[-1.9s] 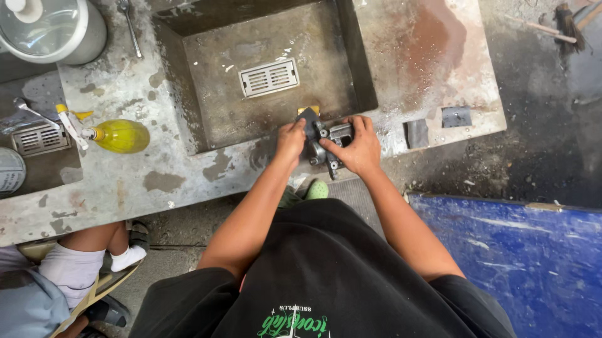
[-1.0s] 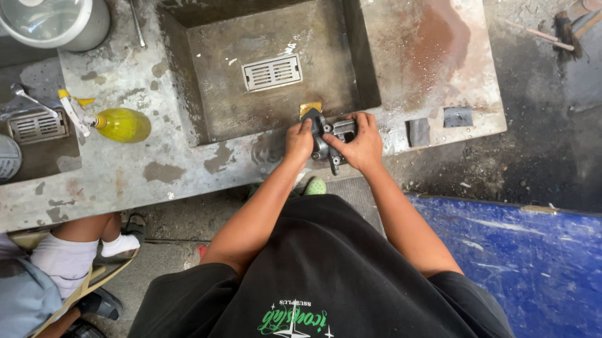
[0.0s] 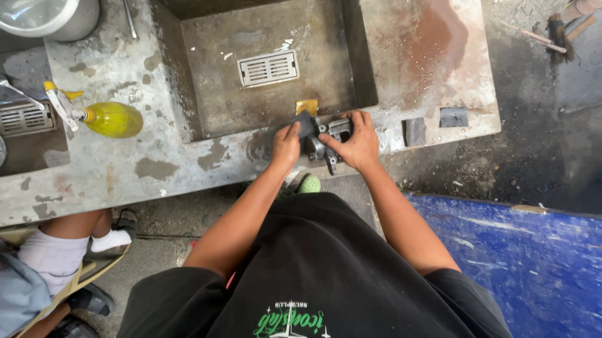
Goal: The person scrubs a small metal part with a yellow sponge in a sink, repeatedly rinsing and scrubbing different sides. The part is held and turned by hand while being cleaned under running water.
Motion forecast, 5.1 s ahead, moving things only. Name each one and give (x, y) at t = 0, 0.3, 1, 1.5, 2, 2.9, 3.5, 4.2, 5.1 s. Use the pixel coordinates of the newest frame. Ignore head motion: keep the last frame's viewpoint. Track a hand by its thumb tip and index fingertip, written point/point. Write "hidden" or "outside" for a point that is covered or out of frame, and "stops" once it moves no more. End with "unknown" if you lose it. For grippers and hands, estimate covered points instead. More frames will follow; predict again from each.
left hand: (302, 119)/(308, 132) (302, 118)/(310, 129) (301, 122)/(310, 128) (299, 123)/(308, 128) (303, 116)/(312, 127) (306, 111)/(309, 109) (323, 126)/(323, 113) (318, 124)/(318, 114) (327, 116)/(324, 112)

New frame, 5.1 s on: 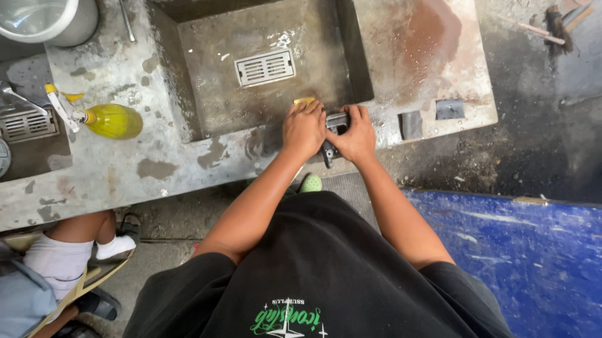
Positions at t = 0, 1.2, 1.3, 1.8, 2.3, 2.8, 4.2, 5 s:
dark metal engine part: (332, 132) (329, 132) (326, 132) (324, 133) (325, 131) (326, 131) (331, 130) (345, 131)
gray sandpaper piece with yellow backing: hidden hidden (316, 112) (306, 117) (311, 109) (306, 116) (336, 110) (383, 149)
left hand: (324, 112)/(320, 109) (318, 109)/(317, 107) (319, 101)/(316, 110) (304, 105)/(310, 110) (307, 101)/(312, 110) (308, 108)/(311, 115) (333, 103)/(331, 103) (346, 164)/(348, 103)
right hand: (321, 128)/(342, 111) (319, 131)/(341, 113) (318, 129)/(342, 112) (317, 130)/(341, 112) (317, 130)/(341, 112) (318, 130)/(342, 111) (329, 129)/(347, 101) (385, 148)/(390, 139)

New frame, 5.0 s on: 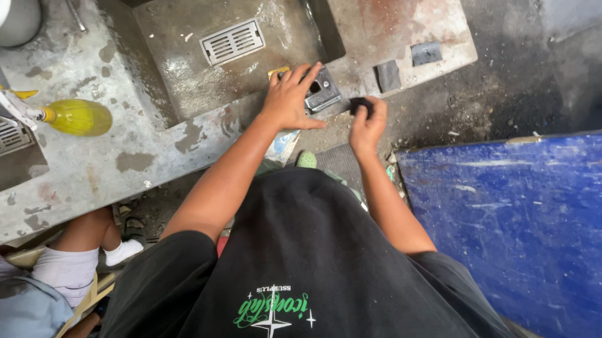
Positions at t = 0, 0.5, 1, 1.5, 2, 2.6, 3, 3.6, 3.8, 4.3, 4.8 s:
dark metal engine part: (318, 93) (319, 94) (317, 91) (315, 92) (313, 94) (315, 95) (310, 97) (313, 106) (323, 106) (332, 99) (330, 97)
gray sandpaper piece with yellow backing: (360, 106) (361, 87) (315, 100) (322, 99) (329, 94) (337, 90) (317, 126) (333, 122) (345, 110) (350, 97) (346, 82)
left hand: (325, 128)/(317, 62) (317, 139)/(316, 68) (312, 128)/(302, 64) (312, 130)/(302, 67) (310, 135)/(302, 69) (304, 141)/(304, 69) (287, 140)/(308, 80) (319, 109)/(298, 92) (339, 77)/(311, 69) (344, 67)/(322, 76) (339, 59)/(320, 73)
right hand: (362, 105)/(365, 94) (354, 95)/(355, 85) (319, 118)/(312, 105) (323, 116)/(317, 102) (327, 113)/(322, 97) (341, 96)/(337, 88) (321, 142)/(318, 129) (343, 127)/(332, 124) (357, 116)/(341, 115) (358, 98)/(355, 85) (356, 84)/(349, 72)

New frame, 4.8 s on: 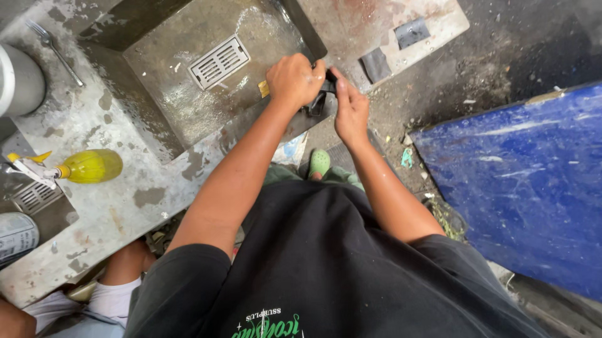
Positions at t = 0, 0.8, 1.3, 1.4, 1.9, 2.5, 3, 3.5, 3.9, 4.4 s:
dark metal engine part: (319, 100) (323, 103) (323, 97) (319, 105) (314, 111) (311, 118) (313, 114) (315, 110) stops
gray sandpaper piece with yellow backing: (330, 83) (342, 100) (333, 81) (327, 76) (335, 95) (327, 107) (327, 95) (323, 94) (328, 99) (332, 108)
left hand: (320, 61)/(304, 78) (316, 67)/(302, 82) (312, 67)/(302, 83) (312, 68)/(303, 83) (318, 57)/(306, 86) (320, 72)/(304, 97) (326, 64)/(309, 92) (324, 62)/(307, 91) (327, 62)/(308, 89) (323, 58)/(304, 82)
right hand: (341, 83)/(332, 72) (349, 102)/(339, 93) (336, 90)/(338, 71) (336, 86)/(337, 69) (323, 112)/(317, 94) (324, 120)/(314, 102) (328, 117)/(319, 100) (327, 102)/(323, 91) (334, 104)/(335, 98) (333, 115)/(328, 98)

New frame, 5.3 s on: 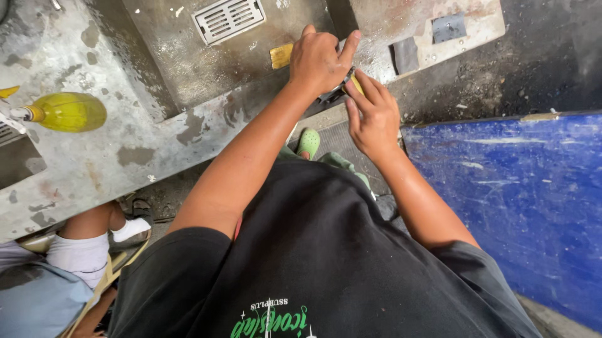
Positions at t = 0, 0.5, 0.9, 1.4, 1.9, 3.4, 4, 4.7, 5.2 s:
dark metal engine part: (338, 88) (343, 78) (336, 76) (343, 77) (342, 83) (346, 78) stops
gray sandpaper piece with yellow backing: (356, 85) (360, 76) (361, 66) (364, 83) (362, 75) (367, 78) (364, 66) (366, 66) (371, 80)
left hand: (358, 39)/(331, 63) (356, 23)/(332, 47) (349, 22)/(330, 50) (347, 26)/(334, 52) (349, 26)/(335, 53) (351, 24)/(339, 47) stops
right hand: (350, 105)/(348, 87) (358, 93)/(354, 72) (359, 93)/(355, 72) (358, 101)/(352, 78) (358, 95)/(356, 78) (364, 97)/(357, 76) (364, 86)/(360, 72) (364, 88)/(360, 71) (367, 92)/(359, 72)

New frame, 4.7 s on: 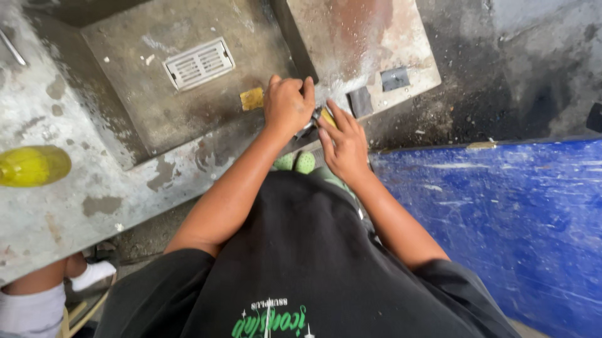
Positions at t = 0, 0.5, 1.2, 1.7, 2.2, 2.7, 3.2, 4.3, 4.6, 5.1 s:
gray sandpaper piece with yellow backing: (326, 117) (332, 129) (328, 122) (327, 116) (334, 126) (329, 109) (333, 125) (331, 120) (333, 119) (330, 113)
left hand: (311, 79)/(303, 96) (314, 78)/(304, 97) (315, 76)/(305, 92) (313, 79)/(304, 95) (316, 77)/(306, 94) (317, 76)/(307, 94) (318, 75)/(308, 91) (318, 73)/(311, 88) (321, 71)/(313, 85) (322, 71)/(312, 88)

